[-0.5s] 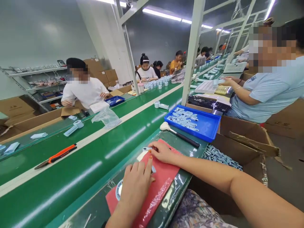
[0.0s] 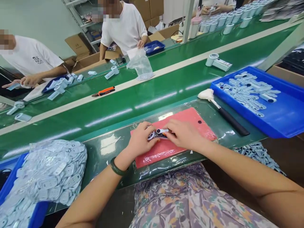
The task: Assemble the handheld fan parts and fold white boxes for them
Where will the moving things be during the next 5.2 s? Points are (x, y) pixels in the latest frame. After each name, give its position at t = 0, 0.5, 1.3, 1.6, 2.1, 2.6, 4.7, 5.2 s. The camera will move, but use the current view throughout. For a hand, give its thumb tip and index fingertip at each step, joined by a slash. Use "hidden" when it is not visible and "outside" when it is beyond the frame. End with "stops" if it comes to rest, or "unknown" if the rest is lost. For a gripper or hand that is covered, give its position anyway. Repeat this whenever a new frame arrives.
light blue handheld fan body: (156, 136) (157, 137) (161, 136) (162, 137) (160, 144) (162, 145) hidden hidden
small light blue cover strip with black dot: (162, 131) (161, 134) (164, 133) (164, 133) (163, 142) (164, 142) hidden hidden
light blue handheld fan body: hidden hidden hidden hidden hidden hidden (3, 148) (57, 133)
left hand: (158, 138)/(158, 131) (159, 135)/(162, 134) (161, 134)/(162, 132) (158, 136)/(162, 134) (161, 145)/(161, 139) (159, 145)/(163, 141) unknown
right hand: (165, 132)/(164, 132) (163, 136)/(163, 137) (165, 134)/(161, 134) (166, 133)/(163, 133) (165, 143)/(159, 134) (166, 143)/(159, 138) unknown

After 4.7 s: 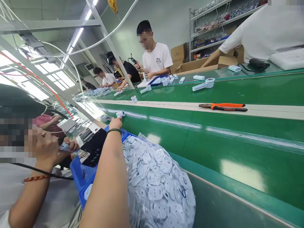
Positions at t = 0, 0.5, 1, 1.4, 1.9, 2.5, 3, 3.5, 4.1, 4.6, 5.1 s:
light blue handheld fan body: (120, 115) (154, 128) outside hidden hidden hidden hidden hidden hidden hidden hidden

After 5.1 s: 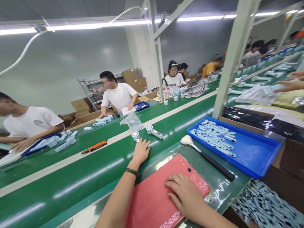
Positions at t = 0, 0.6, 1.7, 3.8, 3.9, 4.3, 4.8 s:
light blue handheld fan body: (137, 138) (159, 129) stops
left hand: (148, 149)/(151, 143) (148, 151)/(152, 149) (156, 155)/(157, 157) unknown
right hand: (172, 194)/(165, 190) (146, 169)/(142, 163) (149, 167)/(149, 164) (148, 167)/(151, 168) (149, 166)/(150, 165) stops

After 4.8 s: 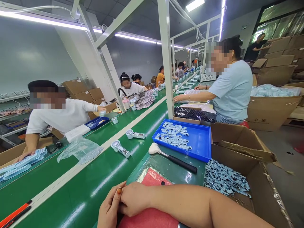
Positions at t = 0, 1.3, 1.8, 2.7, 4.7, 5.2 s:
right hand: (115, 213)/(118, 206) (115, 214)/(119, 206) (115, 213)/(119, 206) (118, 205)/(117, 201) unknown

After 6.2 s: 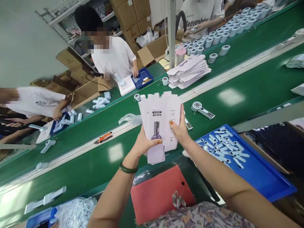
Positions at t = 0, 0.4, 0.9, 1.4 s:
bundle of flat white boxes: (160, 125) (143, 147) (146, 144) (148, 143)
left hand: (160, 140)/(152, 120) (140, 156)/(143, 135) (145, 155)/(143, 134) (148, 156)/(142, 135)
right hand: (169, 122)/(180, 105) (165, 142)/(173, 130) (156, 133)/(159, 123) (155, 129)/(151, 128)

